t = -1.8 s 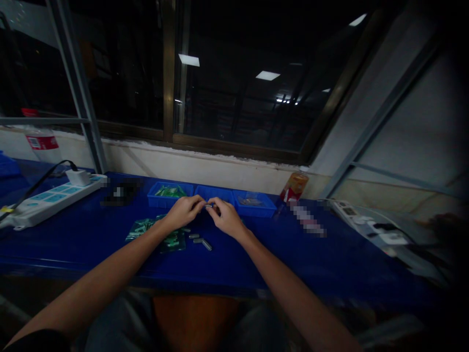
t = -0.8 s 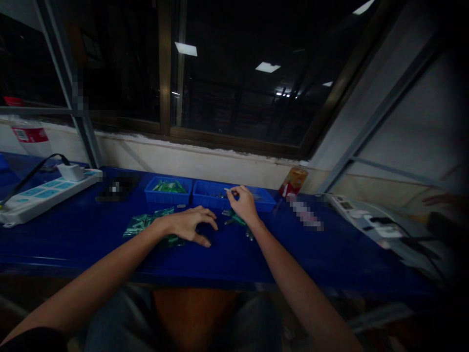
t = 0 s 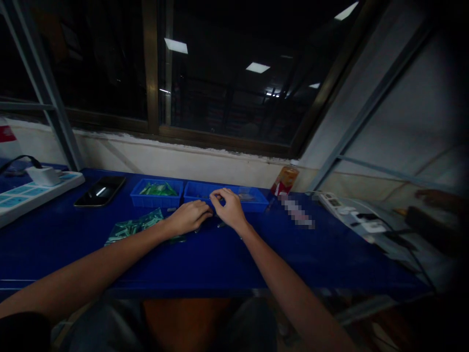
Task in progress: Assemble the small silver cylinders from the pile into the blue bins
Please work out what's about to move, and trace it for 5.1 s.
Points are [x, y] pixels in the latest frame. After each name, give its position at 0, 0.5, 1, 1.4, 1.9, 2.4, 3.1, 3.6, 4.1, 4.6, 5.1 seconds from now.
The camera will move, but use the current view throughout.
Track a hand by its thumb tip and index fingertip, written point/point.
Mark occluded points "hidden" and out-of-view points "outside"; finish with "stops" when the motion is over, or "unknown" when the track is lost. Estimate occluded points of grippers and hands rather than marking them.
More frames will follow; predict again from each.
small silver cylinder: [210, 213] [199, 205] [203, 201] [203, 200] stops
left hand: [210, 214]/[209, 216] [197, 198]/[198, 200] [201, 203]/[204, 201] [200, 200]/[202, 201] [200, 201]/[203, 195] [200, 198]/[200, 198] [200, 198]/[201, 198] [199, 197]/[200, 195] [199, 198]/[199, 201] [199, 198]/[200, 197] [201, 202]/[203, 197]
right hand: [212, 195]/[210, 198] [200, 209]/[198, 208] [205, 201]/[205, 210] [202, 205]/[203, 198] [205, 200]/[205, 206] [205, 202]/[203, 203] [205, 202]/[204, 200] [203, 201]/[203, 196] [203, 201]/[201, 199] [203, 199]/[203, 197] [205, 197]/[204, 203]

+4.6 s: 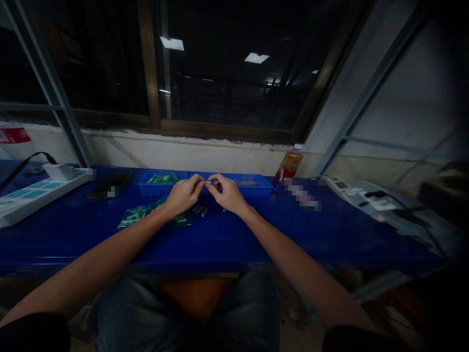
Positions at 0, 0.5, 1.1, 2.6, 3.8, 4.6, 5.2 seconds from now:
small silver cylinder: hidden hidden hidden [202, 204] [203, 188] [206, 185] [206, 181]
left hand: [204, 183]/[205, 184] [206, 187]/[208, 183] [203, 182]/[201, 191] [203, 207]/[203, 205] [204, 188]/[200, 195] [203, 185]/[204, 185] [203, 184]/[206, 180]
right hand: [208, 185]/[207, 183] [209, 183]/[209, 189] [206, 187]/[208, 192] [220, 179]/[224, 182] [206, 192]/[205, 190] [205, 192]/[205, 187] [206, 185]/[207, 187]

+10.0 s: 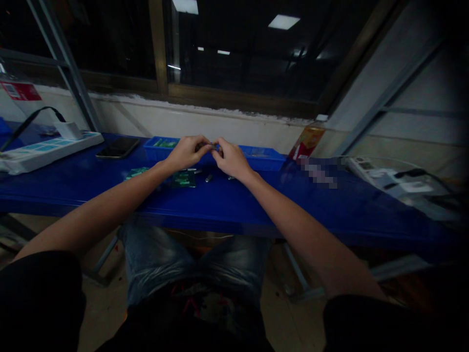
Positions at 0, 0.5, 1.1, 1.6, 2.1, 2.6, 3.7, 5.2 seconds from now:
small silver cylinder: [213, 146] [214, 148] [211, 147] [211, 144] [211, 143] [212, 141] [234, 143] hidden
small silver cylinder: [209, 178] [209, 178] [209, 178] [209, 178] [209, 178] [209, 178] [209, 178] [212, 152]
left hand: [210, 147]/[211, 147] [209, 147]/[210, 149] [209, 147]/[210, 150] [209, 148]/[212, 143] [209, 141]/[207, 146] [208, 143]/[210, 144] [215, 164]/[215, 165] [208, 155]/[212, 152]
right hand: [212, 151]/[212, 146] [212, 151]/[212, 148] [212, 153]/[212, 148] [215, 145]/[214, 151] [212, 148]/[212, 147] [213, 146]/[213, 141] [233, 140]/[235, 145] [213, 155]/[213, 156]

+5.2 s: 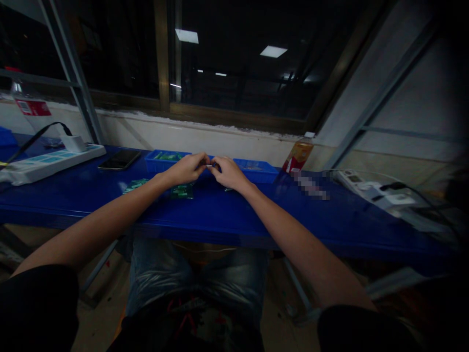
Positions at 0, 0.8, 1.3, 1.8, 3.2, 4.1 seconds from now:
small silver cylinder: [209, 165] [209, 161] [211, 161] [210, 159] [211, 158] [223, 159]
left hand: [205, 168]/[209, 165] [207, 162]/[204, 168] [208, 164]/[208, 162] [208, 161]/[207, 162] [206, 160]/[206, 161] [194, 185]/[197, 179]
right hand: [209, 168]/[210, 169] [210, 165]/[209, 163] [213, 159]/[213, 167] [210, 162]/[210, 164] [209, 163]/[210, 160] [218, 160]/[221, 161]

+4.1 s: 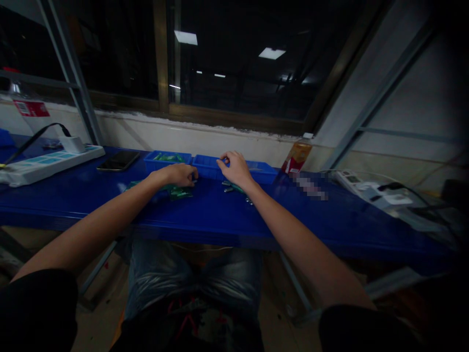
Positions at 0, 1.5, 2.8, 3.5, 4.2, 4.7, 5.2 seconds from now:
small silver cylinder: [194, 180] [208, 163] [207, 157] [208, 159] [209, 159] [226, 157] hidden
left hand: [193, 186]/[196, 180] [205, 161]/[207, 161] [207, 161]/[208, 157] [206, 158]/[203, 165] [205, 158]/[205, 161] [184, 176]/[196, 179] [190, 183]/[196, 180]
right hand: [218, 161]/[220, 161] [207, 167]/[208, 164] [210, 161]/[209, 166] [208, 166]/[208, 160] [208, 164]/[208, 159] [224, 157]/[226, 160] [216, 163]/[220, 157]

